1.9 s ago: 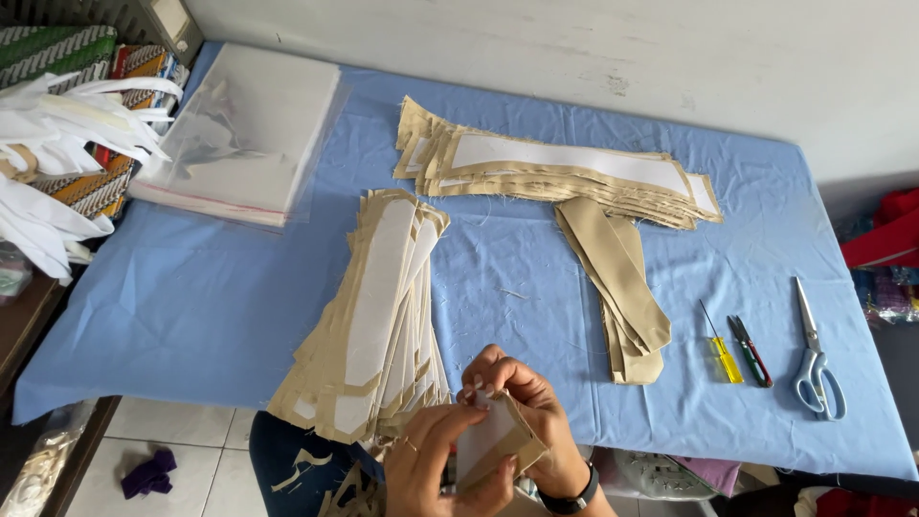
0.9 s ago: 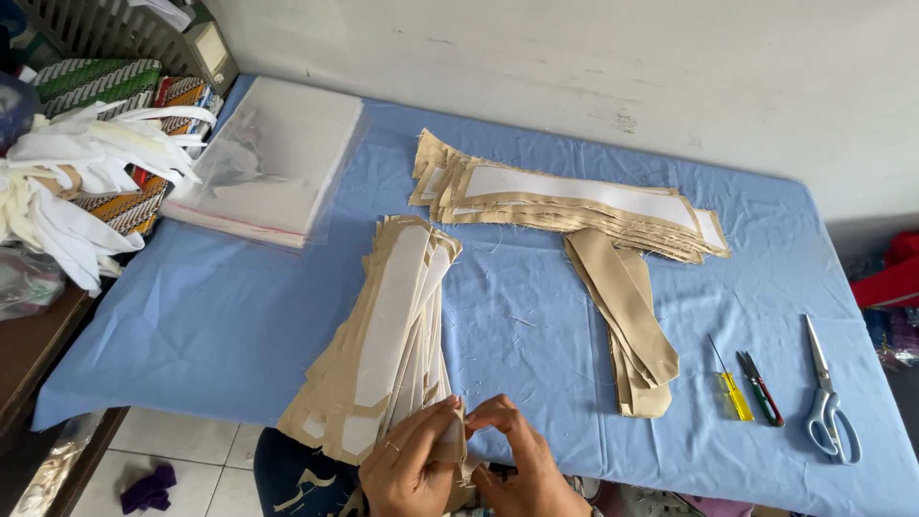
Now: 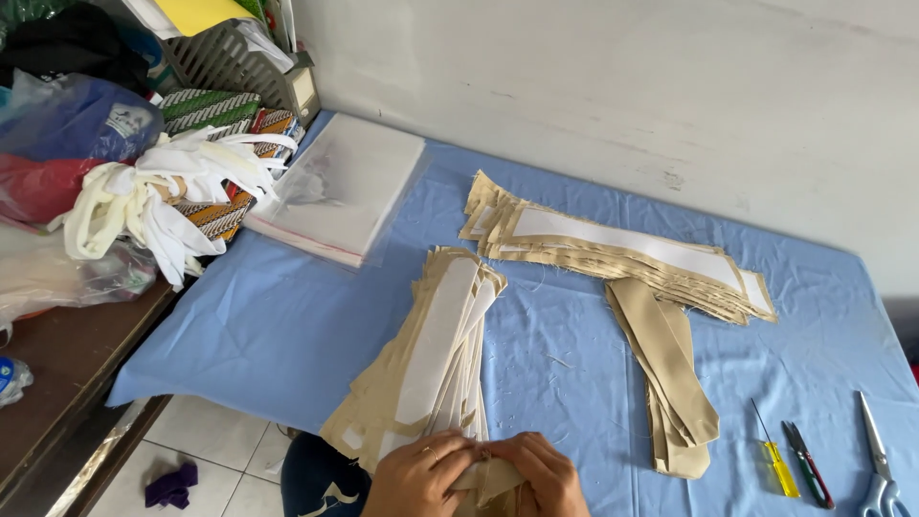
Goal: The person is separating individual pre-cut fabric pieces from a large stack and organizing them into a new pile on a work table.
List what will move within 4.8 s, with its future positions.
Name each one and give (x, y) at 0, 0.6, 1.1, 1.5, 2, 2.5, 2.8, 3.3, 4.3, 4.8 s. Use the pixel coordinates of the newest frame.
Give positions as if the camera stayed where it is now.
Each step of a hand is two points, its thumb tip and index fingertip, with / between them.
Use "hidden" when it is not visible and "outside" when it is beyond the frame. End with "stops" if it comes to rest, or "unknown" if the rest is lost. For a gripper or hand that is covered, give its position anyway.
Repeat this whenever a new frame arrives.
beige fabric strip with white interfacing: (491, 485) (510, 505) (510, 485) (502, 494) (506, 496) (501, 489) (501, 490) (486, 490) (516, 458) (544, 495)
left hand: (459, 468)/(477, 455) (488, 481)/(503, 514) (476, 432)/(506, 441) (465, 430)/(480, 488) (500, 454)/(508, 447) (498, 448)/(492, 449) (514, 455)/(477, 455) (443, 445)/(437, 446) (418, 482)/(397, 460) (535, 471)/(540, 438)
right hand: (510, 463)/(487, 452) (523, 462)/(521, 485) (523, 422)/(535, 461) (508, 422)/(524, 463) (476, 465)/(484, 474) (534, 454)/(522, 444) (537, 454)/(532, 457) (490, 488)/(507, 413) (572, 433)/(580, 423) (561, 459)/(544, 455)

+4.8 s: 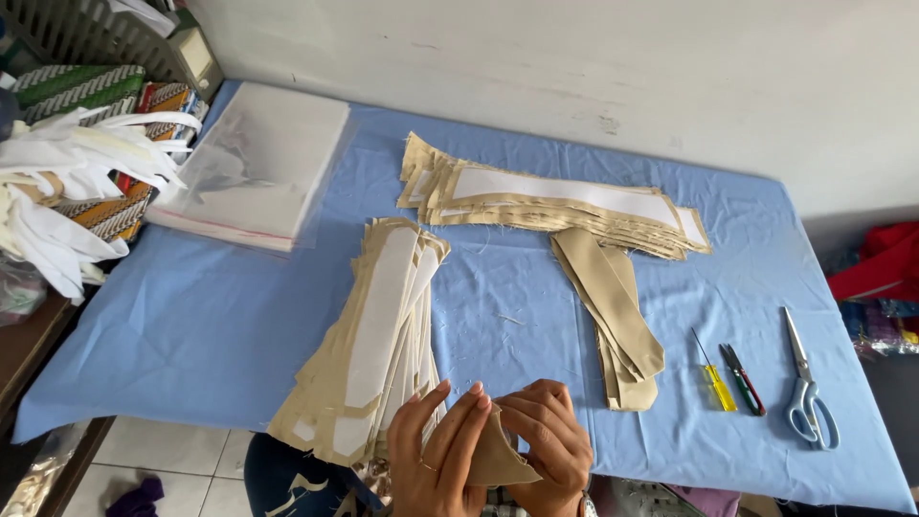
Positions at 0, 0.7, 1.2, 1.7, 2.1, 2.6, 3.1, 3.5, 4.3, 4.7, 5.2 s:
beige fabric strip with white interfacing: (495, 457) (479, 463) (463, 488) (478, 487) (477, 480) (477, 477) (477, 477) (480, 475) (470, 481) (474, 474) (479, 457)
left hand: (485, 434)/(487, 401) (468, 441)/(474, 425) (453, 435)/(442, 473) (460, 433)/(449, 458) (453, 417)/(443, 436) (454, 408)/(449, 429) (451, 404)/(452, 420) (453, 405)/(454, 418) (451, 408)/(444, 427) (450, 405)/(456, 413) (471, 438)/(460, 422)
right hand: (508, 420)/(492, 417) (513, 415)/(483, 408) (457, 499)/(468, 484) (487, 451)/(497, 480) (486, 431)/(478, 458) (483, 429)/(474, 439) (475, 422)/(483, 447) (475, 420)/(486, 462) (472, 418)/(469, 451) (480, 412)/(493, 457) (489, 410)/(485, 447)

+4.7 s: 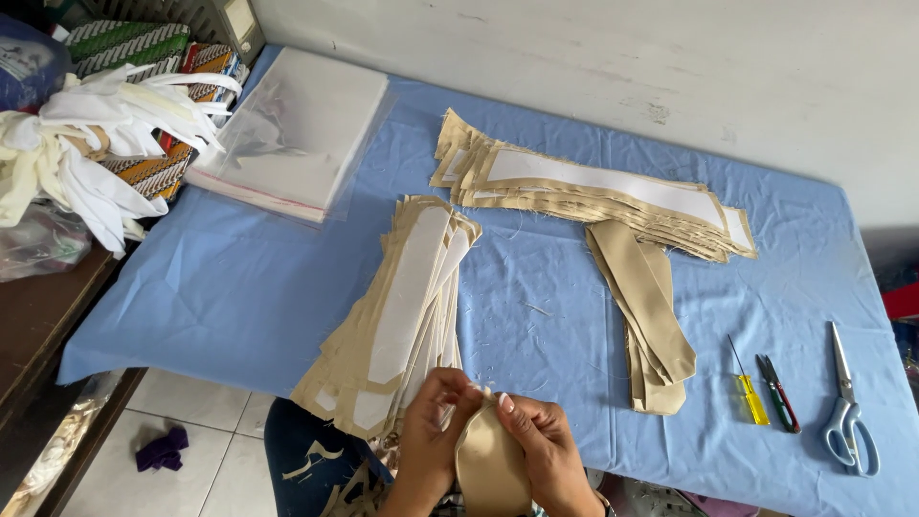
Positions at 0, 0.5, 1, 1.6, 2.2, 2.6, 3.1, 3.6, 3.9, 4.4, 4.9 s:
beige fabric strip with white interfacing: (491, 462) (499, 446) (494, 460) (509, 450) (501, 451) (504, 453) (512, 465) (520, 469) (524, 469) (517, 469) (506, 450)
left hand: (471, 391)/(476, 399) (493, 427)/(482, 409) (476, 427)/(473, 443) (494, 425)/(503, 414) (472, 423)/(480, 429) (481, 439)/(483, 427) (484, 432)/(497, 430) (493, 439)/(499, 437) (496, 436)/(493, 450) (489, 437)/(486, 451) (521, 475)/(491, 428)
right hand: (501, 400)/(511, 447) (511, 400)/(505, 437) (512, 412)/(509, 434) (538, 397)/(540, 437) (539, 396)/(527, 393) (550, 392)/(531, 418) (529, 447)/(545, 455) (558, 449)/(577, 479) (573, 427)/(584, 481) (540, 431)/(551, 442) (550, 406)/(555, 423)

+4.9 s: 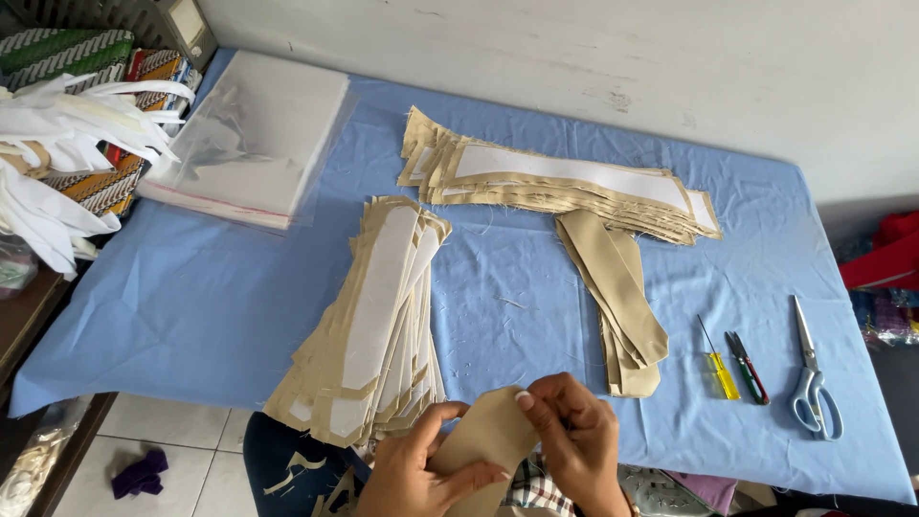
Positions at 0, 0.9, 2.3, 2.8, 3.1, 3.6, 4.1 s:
beige fabric strip with white interfacing: (485, 445) (495, 400) hidden hidden (490, 438) (606, 268) (620, 301)
small stack of plain beige fabric strips: (613, 296) (613, 296) (613, 296) (613, 296) (613, 296) (612, 319) (611, 314)
left hand: (501, 469)/(470, 424) (408, 448)/(412, 437) unknown
right hand: (527, 398)/(533, 414) (611, 344)/(602, 347) (546, 485)/(514, 398) (578, 460)/(527, 373) (524, 434)/(517, 434) (600, 282)/(628, 266) (626, 305)/(644, 317)

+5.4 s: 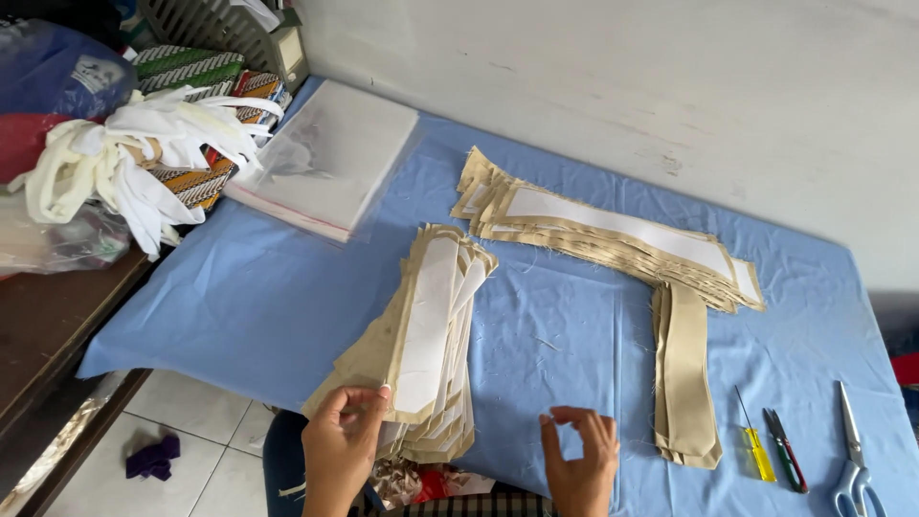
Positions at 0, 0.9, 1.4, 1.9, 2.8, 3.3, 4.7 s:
beige fabric strip with white interfacing: (425, 325) (525, 438) (560, 479) (550, 510) outside (550, 512) (532, 504)
left hand: (386, 390)/(383, 405) outside/(534, 500) unknown
right hand: (544, 416)/(550, 415) outside outside outside/(598, 514) (579, 488)/(566, 492) (567, 479)/(552, 484) (538, 472)/(526, 483)

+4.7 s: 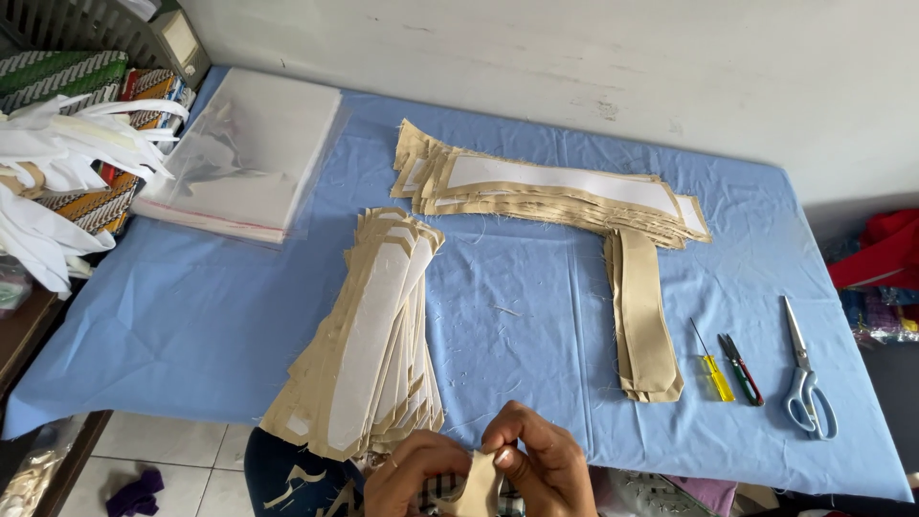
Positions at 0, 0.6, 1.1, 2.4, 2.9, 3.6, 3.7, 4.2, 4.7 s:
beige fabric strip with white interfacing: (477, 485) (448, 473) (438, 460) (464, 487) (449, 473) (459, 462) (460, 461) (448, 452) (454, 454)
left hand: (454, 481)/(478, 471) (426, 486)/(456, 429) (429, 464)/(443, 422) (456, 459)/(440, 491) (432, 420)/(440, 460) (459, 442)/(467, 430) (457, 438)/(467, 441) (424, 422)/(418, 480) (436, 422)/(461, 419)
right hand: (496, 445)/(488, 458) (504, 490)/(509, 480) (448, 508)/(453, 454) (473, 468)/(475, 477) (476, 433)/(482, 457) (462, 436)/(459, 458) (455, 451)/(449, 470) (475, 436)/(476, 426) (467, 439)/(480, 435)

